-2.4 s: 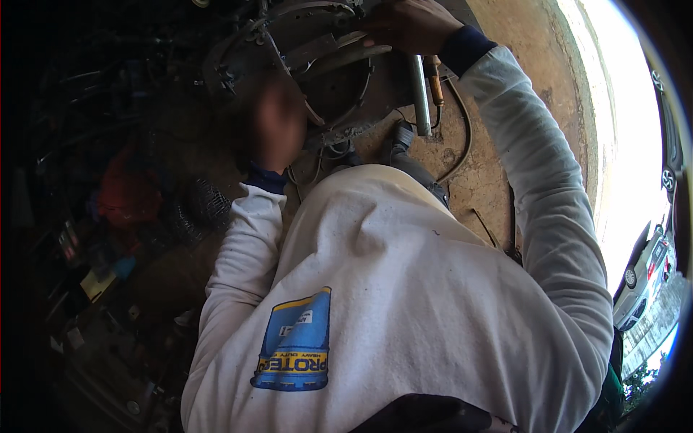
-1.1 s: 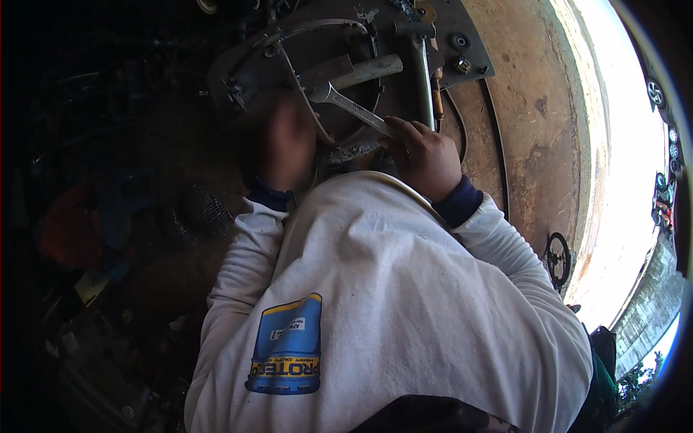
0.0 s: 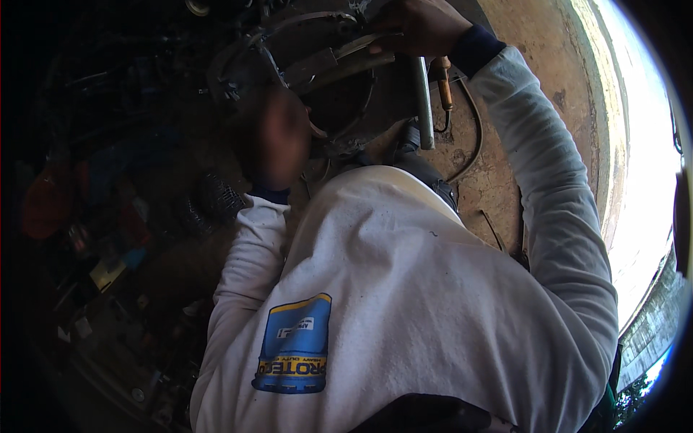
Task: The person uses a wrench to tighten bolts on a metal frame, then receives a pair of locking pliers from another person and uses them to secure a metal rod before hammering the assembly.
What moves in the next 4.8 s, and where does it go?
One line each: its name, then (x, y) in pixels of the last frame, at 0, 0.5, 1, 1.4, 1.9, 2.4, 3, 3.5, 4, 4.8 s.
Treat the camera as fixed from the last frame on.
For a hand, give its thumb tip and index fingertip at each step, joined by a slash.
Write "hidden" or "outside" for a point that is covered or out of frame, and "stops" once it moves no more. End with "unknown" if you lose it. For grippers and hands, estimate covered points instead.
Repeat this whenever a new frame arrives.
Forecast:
silver combination wrench: (346, 49) (346, 94) (365, 83) (352, 54) (352, 82) (363, 81) (347, 47) (343, 103) (355, 65) (344, 51)
right hand: (386, 43)/(372, 27) (377, 115)/(374, 91) (398, 100)/(396, 78) (385, 52)/(379, 34) (374, 96)/(377, 76) (399, 99)/(402, 80) (373, 42)/(369, 25) (372, 134)/(383, 127) (392, 73)/(396, 56) (372, 47)/(381, 33)

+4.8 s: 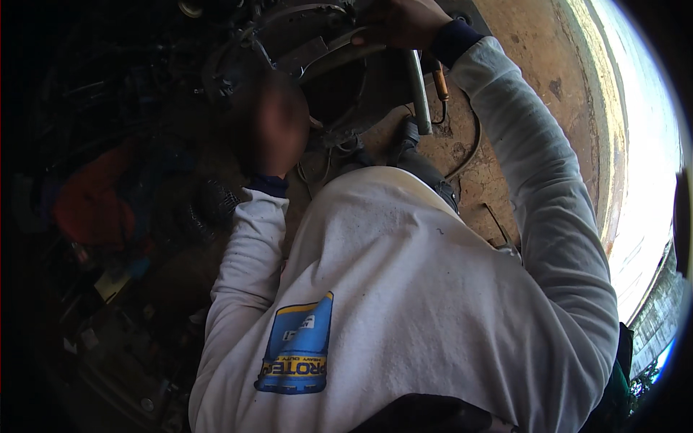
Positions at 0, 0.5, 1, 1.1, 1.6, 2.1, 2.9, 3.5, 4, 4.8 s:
silver combination wrench: (339, 42) (337, 45) (343, 70) (341, 97) (359, 56) (347, 35) (342, 99) (353, 49) (352, 57) (375, 65)
right hand: (366, 37)/(375, 23) (369, 36)/(377, 25) (371, 82)/(379, 70) (371, 121)/(378, 108) (388, 68)/(391, 44) (374, 38)/(365, 19) (369, 129)/(380, 120) (384, 54)/(386, 35) (372, 65)/(381, 51) (409, 82)/(413, 70)

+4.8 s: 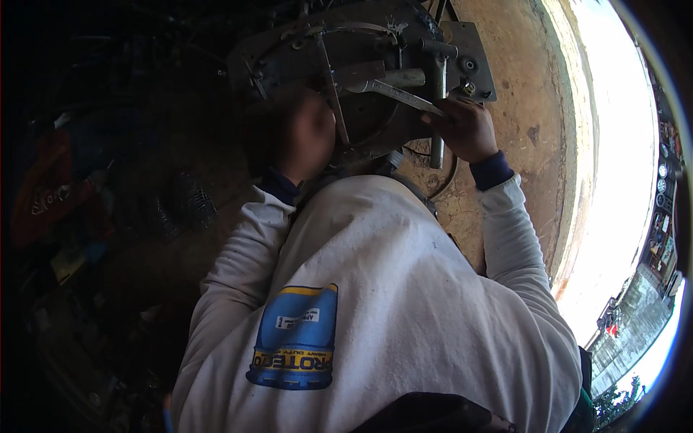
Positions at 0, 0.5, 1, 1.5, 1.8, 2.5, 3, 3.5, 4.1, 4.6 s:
silver combination wrench: (404, 96) (405, 110) (471, 75) (433, 48) (439, 43) (292, 71) (290, 51) (419, 143) (362, 129) (376, 114)
left hand: (333, 118)/(326, 93) (282, 139)/(278, 119) (263, 116)/(242, 99) (271, 116)/(258, 97) (270, 116)/(257, 96) (275, 55)/(303, 46) (298, 68)/(320, 58) (240, 107)/(243, 92) (308, 99)/(316, 68) (310, 97)/(318, 71)
right hand: (431, 119)/(436, 110) (447, 136)/(450, 135) (459, 114)/(463, 124) (422, 72)/(436, 86) (425, 70)/(440, 81) (303, 113)/(312, 73) (317, 111)/(324, 83) (424, 173)/(427, 170) (369, 169)/(377, 164) (389, 144)/(395, 134)

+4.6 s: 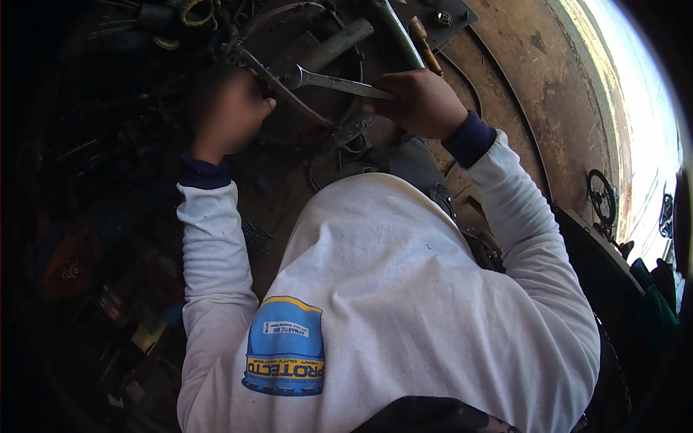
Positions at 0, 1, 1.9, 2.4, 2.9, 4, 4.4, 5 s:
silver combination wrench: (342, 84) (368, 70) (336, 50) (367, 71) (338, 94) (348, 87) (340, 93) (372, 66)
right hand: (369, 106)/(374, 94) (407, 85)/(406, 71) (373, 47)/(370, 25) (402, 90)/(412, 77) (370, 119)/(373, 100) (382, 109)/(386, 92) (376, 113)/(375, 92) (409, 79)/(410, 63)

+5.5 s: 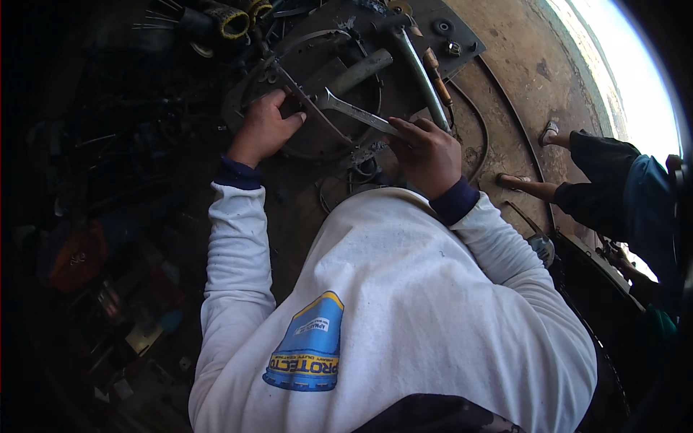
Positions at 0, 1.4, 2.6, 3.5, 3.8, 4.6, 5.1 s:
silver combination wrench: (364, 116) (366, 109) (419, 53) (342, 33) (343, 29) (327, 30) (327, 30)
left hand: (302, 113)/(294, 98) (302, 115)/(295, 97) (313, 107)/(297, 99) (310, 114)/(289, 90) (290, 154)/(269, 138) (330, 111)/(325, 90) (330, 146)/(316, 127)
right hand: (388, 141)/(390, 121) (399, 129)/(400, 112) (452, 78)/(454, 63) (355, 24)/(349, 18) (374, 22)/(370, 11) (344, 101)/(330, 92) (367, 93)/(355, 90)

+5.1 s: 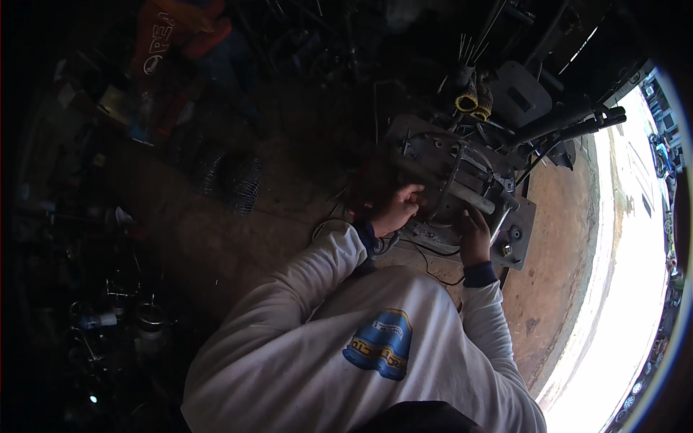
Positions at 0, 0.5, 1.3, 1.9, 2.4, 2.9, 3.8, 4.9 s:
locking pliers: hidden hidden hidden (292, 1) (335, 98) (413, 238) (493, 266) (501, 249)
left hand: (416, 206)/(421, 190) (329, 289)/(322, 288) (309, 194)/(309, 205) (293, 71)/(291, 69) (356, 106)/(362, 98) (394, 214)/(420, 207) (457, 288)/(467, 272) (490, 256)/(488, 259)
right hand: (464, 211)/(459, 203) (449, 257)/(443, 252) (426, 265)/(422, 262) (408, 264)/(411, 263) (398, 271)/(401, 273) (449, 241)/(420, 234) (473, 287)/(464, 285) (497, 288)/(497, 277)

